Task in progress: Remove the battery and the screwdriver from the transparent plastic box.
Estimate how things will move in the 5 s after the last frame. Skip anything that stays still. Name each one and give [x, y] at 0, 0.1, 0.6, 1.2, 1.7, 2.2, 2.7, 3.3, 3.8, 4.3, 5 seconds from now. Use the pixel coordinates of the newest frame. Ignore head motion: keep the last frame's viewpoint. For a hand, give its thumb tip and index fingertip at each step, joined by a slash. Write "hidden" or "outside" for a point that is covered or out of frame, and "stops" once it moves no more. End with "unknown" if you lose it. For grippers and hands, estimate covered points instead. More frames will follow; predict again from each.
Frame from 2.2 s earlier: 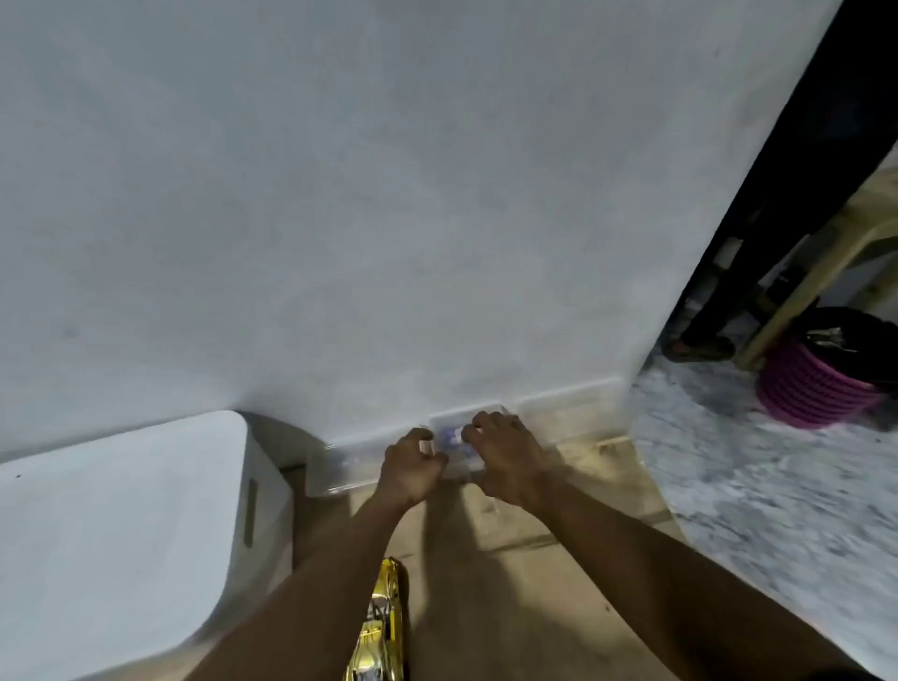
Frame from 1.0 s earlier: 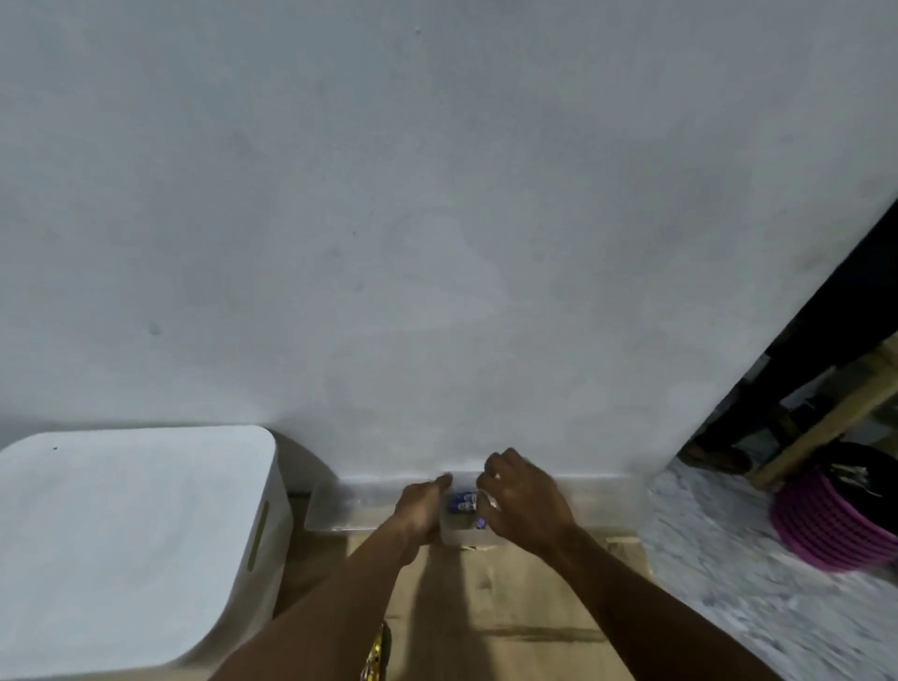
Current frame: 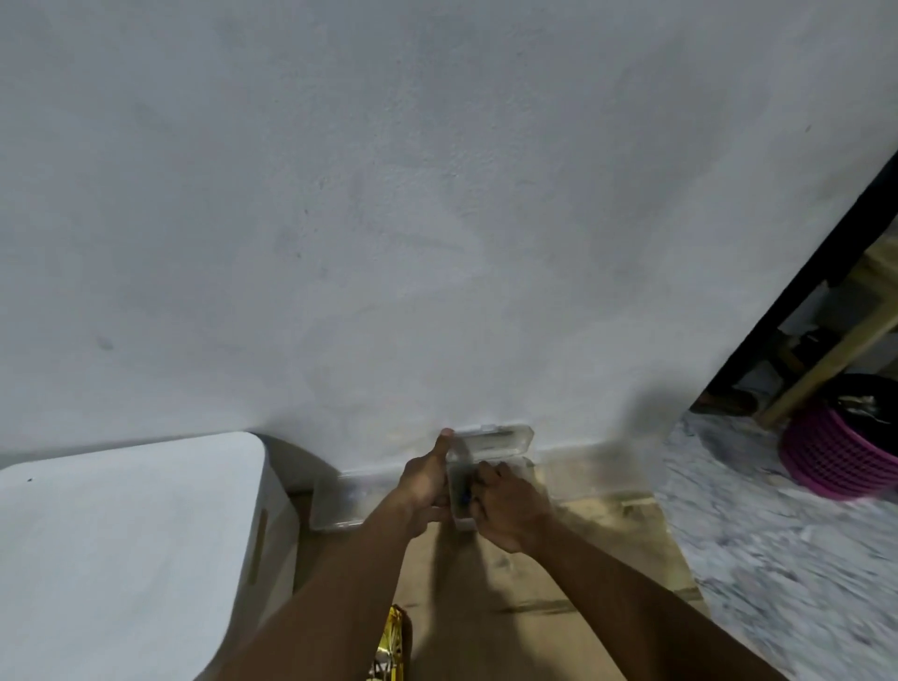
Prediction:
small clear plastic box: [488, 472] [488, 472] [490, 476] [488, 476] [486, 474] [479, 489] [481, 501] [478, 491] [489, 487] stops
blue and white battery: hidden hidden hidden hidden [475, 501] [506, 495] [511, 490] [499, 522] [500, 583] [496, 590] outside
blue and white battery: hidden hidden hidden hidden [474, 493] [503, 480] [507, 469] hidden hidden hidden hidden
left hand: [448, 430]/[461, 462] [448, 430]/[463, 463] [448, 432]/[461, 463] [449, 429]/[459, 462] [450, 437]/[458, 463] [447, 434]/[454, 463] [452, 489]/[451, 473] [451, 503]/[443, 472] [454, 506]/[446, 477] [458, 513]/[453, 484] [352, 535]/[362, 495]
right hand: [474, 500]/[486, 505] [468, 499]/[476, 495] [462, 500]/[471, 511] [460, 503]/[470, 517] [462, 504]/[468, 496] [496, 488]/[491, 478] [502, 485]/[515, 489] [492, 516]/[495, 501] [480, 578]/[497, 567] [477, 579]/[501, 569] [402, 524]/[394, 506]

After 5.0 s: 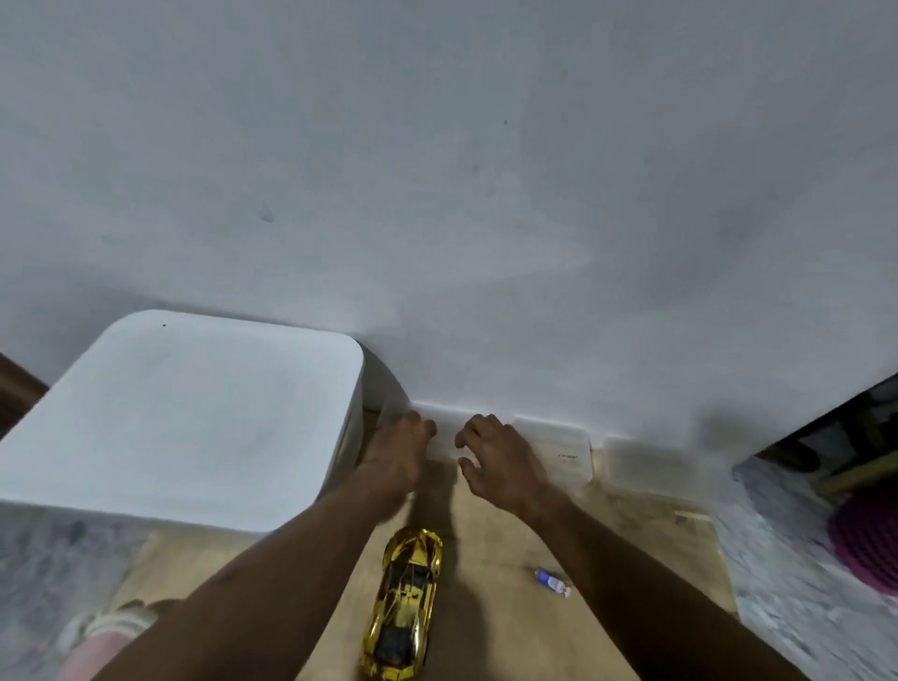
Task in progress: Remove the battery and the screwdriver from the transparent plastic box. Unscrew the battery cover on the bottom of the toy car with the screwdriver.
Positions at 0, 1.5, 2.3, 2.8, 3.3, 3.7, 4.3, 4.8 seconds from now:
clear-handled screwdriver: hidden hidden hidden [443, 456] [484, 507] [486, 519] [476, 539] outside
gold toy car: [404, 604] [404, 604] [404, 604] [404, 604] [404, 604] [416, 593] [414, 602] outside
left hand: [417, 456]/[431, 425] [417, 412]/[423, 395] [417, 393]/[418, 388] [406, 419]/[420, 401] [428, 544]/[415, 518] [438, 611]/[414, 527] [397, 623]/[396, 518] outside/[354, 666]
right hand: [463, 461]/[458, 444] [458, 465]/[461, 452] [435, 419]/[435, 424] [448, 472]/[442, 447] [490, 528]/[491, 510] [489, 543]/[489, 527] [462, 549]/[474, 512] outside/[416, 661]

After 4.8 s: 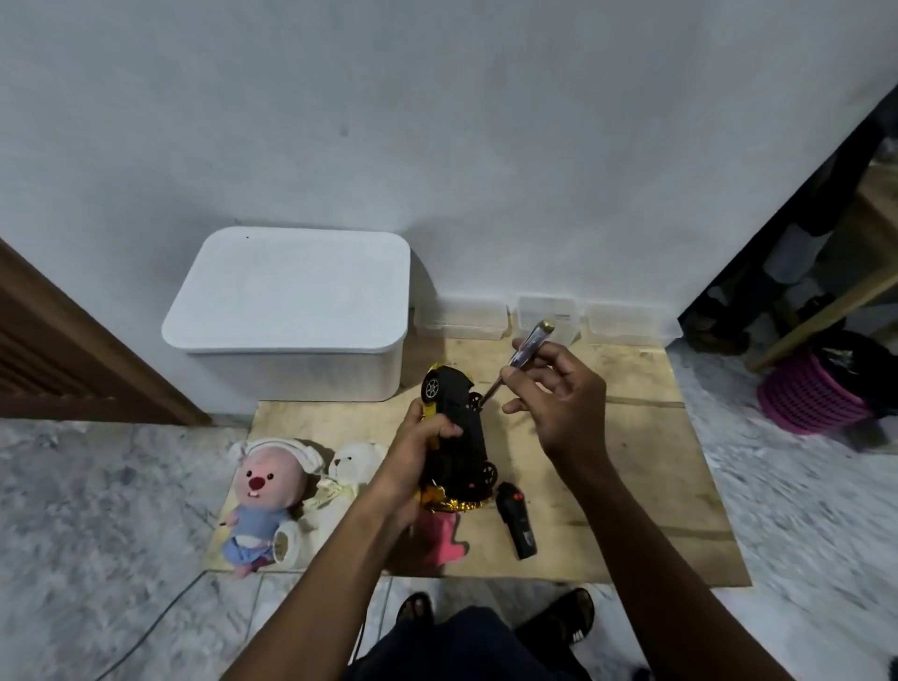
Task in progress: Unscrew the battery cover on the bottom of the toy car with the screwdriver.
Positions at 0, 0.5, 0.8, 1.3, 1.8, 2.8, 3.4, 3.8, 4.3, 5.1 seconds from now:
clear-handled screwdriver: [516, 361] [518, 375] [516, 376] [508, 384] [507, 393] [493, 383] [483, 382] [485, 383] [484, 386] [474, 398]
gold toy car: [455, 438] [466, 464] [462, 468] [459, 475] [460, 479] [456, 467] [455, 468] [453, 469] stops
left hand: [461, 435]/[461, 400] [458, 430]/[446, 376] [457, 436]/[467, 422] [455, 443]/[464, 433] [458, 448]/[466, 438] [459, 434]/[457, 425] [455, 438]/[453, 427] [452, 440]/[452, 430] [453, 445]/[452, 436] [451, 448]/[451, 440]
right hand: [505, 369]/[514, 347] [509, 381]/[517, 360] [505, 384]/[512, 365] [498, 392]/[504, 368] [500, 400]/[496, 367] [476, 383]/[519, 321] [479, 376]/[501, 316] [480, 380]/[502, 319] [485, 383]/[508, 318] [474, 391]/[484, 341]

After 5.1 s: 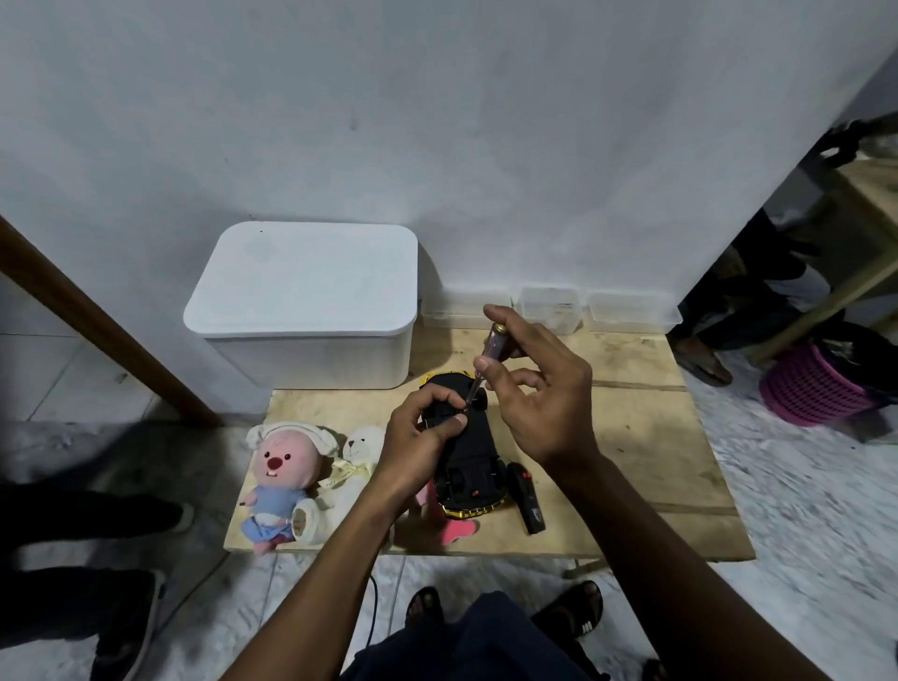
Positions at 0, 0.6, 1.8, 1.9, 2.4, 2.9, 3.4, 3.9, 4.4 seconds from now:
right hand: [486, 357]/[494, 308] [483, 356]/[499, 303] [477, 347]/[487, 299] [484, 346]/[490, 292] [482, 350]/[492, 295] [475, 350]/[485, 300] [488, 351]/[500, 285] [479, 352]/[490, 300] [477, 355]/[484, 299]

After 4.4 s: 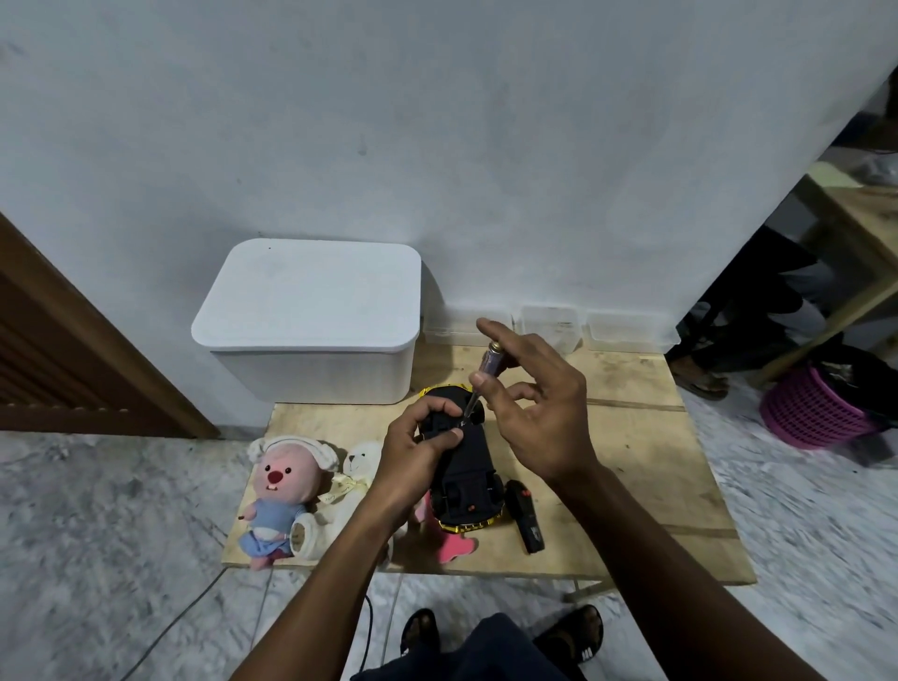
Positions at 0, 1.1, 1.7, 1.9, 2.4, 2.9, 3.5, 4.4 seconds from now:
clear-handled screwdriver: [481, 382] [477, 371] [478, 371] [479, 369] [479, 373] [482, 366] stops
left hand: [457, 435]/[460, 418] [456, 430]/[458, 410] [458, 427]/[461, 406] [456, 428]/[459, 407] [457, 429]/[461, 408] [458, 426]/[461, 404] stops
right hand: [479, 372]/[486, 318] [480, 361]/[485, 311] [476, 361]/[487, 310] [485, 362]/[491, 305] [477, 365]/[488, 314] [481, 362]/[497, 301] stops

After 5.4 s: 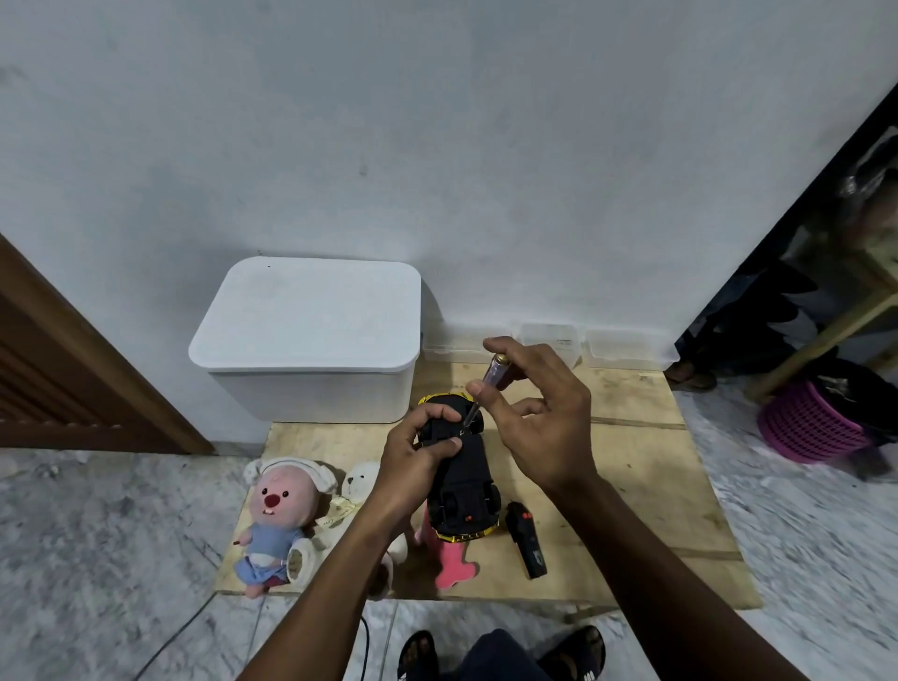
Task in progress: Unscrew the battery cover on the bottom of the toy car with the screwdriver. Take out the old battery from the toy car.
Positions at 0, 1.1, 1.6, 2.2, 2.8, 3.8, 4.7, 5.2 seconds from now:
clear-handled screwdriver: [484, 390] [483, 383] [547, 368] [543, 454] [567, 464] hidden hidden hidden
gold toy car: [457, 468] [460, 464] [469, 457] [500, 443] [502, 442] [487, 443] stops
left hand: [455, 445]/[459, 423] [457, 442]/[461, 420] [467, 437]/[470, 410] [494, 425]/[497, 401] [486, 420]/[500, 397] [467, 425]/[489, 394] [462, 402]/[488, 386] [459, 400]/[485, 378]
right hand: [479, 380]/[490, 337] [480, 377]/[496, 326] [552, 359]/[576, 323] [537, 449]/[523, 424] [527, 393]/[528, 383] [492, 407]/[494, 409] [485, 407]/[479, 398] [501, 413]/[488, 404]

